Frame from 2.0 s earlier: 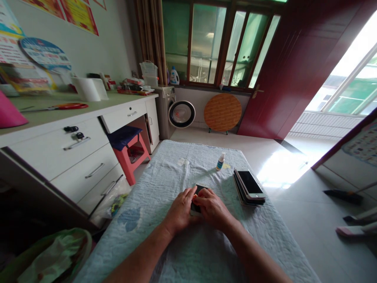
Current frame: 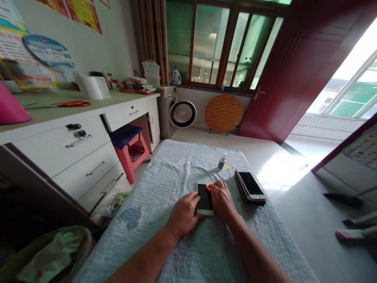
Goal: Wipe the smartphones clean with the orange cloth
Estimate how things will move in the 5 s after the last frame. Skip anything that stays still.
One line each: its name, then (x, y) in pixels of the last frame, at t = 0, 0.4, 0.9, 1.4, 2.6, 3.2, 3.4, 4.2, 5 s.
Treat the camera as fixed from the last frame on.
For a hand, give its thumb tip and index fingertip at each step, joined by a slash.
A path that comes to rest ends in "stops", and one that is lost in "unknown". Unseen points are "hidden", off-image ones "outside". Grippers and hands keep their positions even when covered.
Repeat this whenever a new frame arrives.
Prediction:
orange cloth: (209, 187) (210, 186) (203, 185) (209, 186) (206, 184) (200, 182) (206, 183) (202, 182) (196, 183)
right hand: (213, 190)/(207, 191) (213, 188)/(208, 190) (206, 189)/(201, 190) (213, 189)/(207, 188) (207, 186)/(204, 189) (204, 186)/(200, 187) (208, 185)/(204, 187) (206, 184)/(202, 186) (198, 187)/(196, 188)

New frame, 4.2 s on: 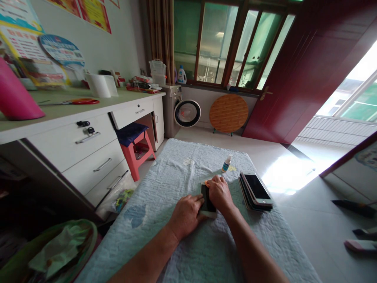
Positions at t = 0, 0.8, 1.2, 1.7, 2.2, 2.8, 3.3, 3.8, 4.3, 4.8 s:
orange cloth: (207, 183) (200, 183) (212, 185) (204, 183) (200, 188) (207, 183) (205, 195) (205, 209) (203, 187) (201, 212)
left hand: (209, 216)/(207, 201) (209, 214)/(207, 203) (210, 218)/(207, 201) (209, 216)/(207, 202) (211, 217)/(209, 201) (208, 216)/(206, 212) (213, 216)/(207, 204) (210, 219)/(204, 198) (210, 217)/(203, 189) (207, 218)/(202, 188)
right hand: (210, 186)/(206, 187) (202, 188)/(200, 189) (215, 185)/(212, 188) (206, 186)/(203, 189) (205, 191)/(198, 194) (211, 185)/(205, 185) (210, 196)/(203, 199) (210, 208)/(204, 213) (206, 189)/(201, 191) (206, 213)/(201, 219)

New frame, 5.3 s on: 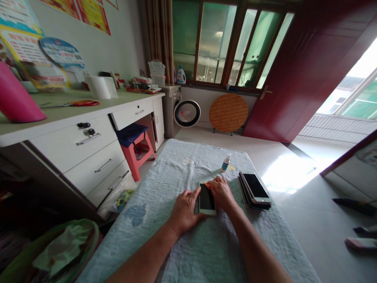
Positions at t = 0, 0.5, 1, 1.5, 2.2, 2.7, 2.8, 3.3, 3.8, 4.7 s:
orange cloth: (208, 186) (202, 207) (207, 201) (210, 187) (211, 197) (212, 183) (212, 184) (211, 204) (212, 207) (208, 185)
left hand: (206, 216)/(202, 189) (210, 216)/(202, 190) (208, 217)/(203, 191) (207, 216)/(205, 196) stops
right hand: (210, 185)/(206, 186) (206, 206)/(204, 215) (210, 200)/(206, 206) (213, 189)/(207, 188) (214, 200)/(208, 202) (213, 184)/(209, 184) (215, 186)/(210, 186) (218, 208)/(209, 207) (219, 207)/(211, 208) (210, 187)/(204, 187)

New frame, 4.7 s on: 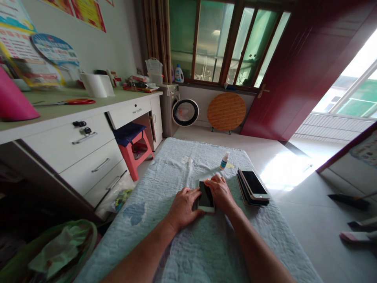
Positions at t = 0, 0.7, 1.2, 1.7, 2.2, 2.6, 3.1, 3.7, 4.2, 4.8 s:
orange cloth: (207, 182) (203, 198) (201, 209) (209, 208) (198, 209) (208, 210) (200, 209) (210, 210) (213, 208) (204, 199)
right hand: (209, 184)/(203, 185) (208, 200)/(204, 207) (206, 209)/(203, 217) (215, 207)/(207, 210) (203, 208)/(199, 216) (214, 210)/(205, 213) (205, 207)/(200, 215) (216, 210)/(207, 213) (218, 207)/(210, 211) (206, 199)/(202, 205)

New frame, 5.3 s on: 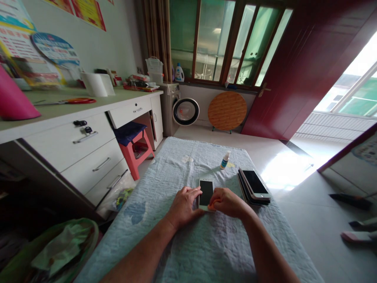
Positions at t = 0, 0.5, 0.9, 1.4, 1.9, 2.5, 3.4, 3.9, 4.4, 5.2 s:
orange cloth: (211, 208) (206, 195) (211, 193) (211, 201) (210, 185) (204, 199) (206, 185) (212, 182) (202, 181) (204, 192)
right hand: (215, 206)/(208, 209) (207, 195)/(205, 198) (214, 192)/(211, 195) (214, 202)/(209, 205) (214, 186)/(209, 187) (206, 199)/(200, 205) (208, 186)/(204, 190) (213, 183)/(209, 186) (203, 181)/(200, 185) (207, 192)/(202, 197)

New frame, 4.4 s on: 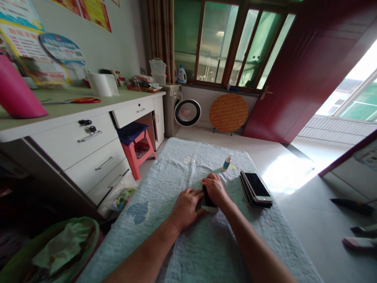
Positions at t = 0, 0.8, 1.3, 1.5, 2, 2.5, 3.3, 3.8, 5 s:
orange cloth: (204, 182) (206, 193) (209, 180) (206, 188) (215, 206) (214, 182) (218, 205) (221, 191) (220, 200)
right hand: (205, 182)/(202, 187) (209, 193)/(204, 198) (212, 182)/(207, 184) (208, 189)/(202, 192) (219, 202)/(212, 205) (216, 182)/(212, 182) (222, 206)/(216, 208) (222, 195)/(219, 196) (217, 193)/(217, 193)

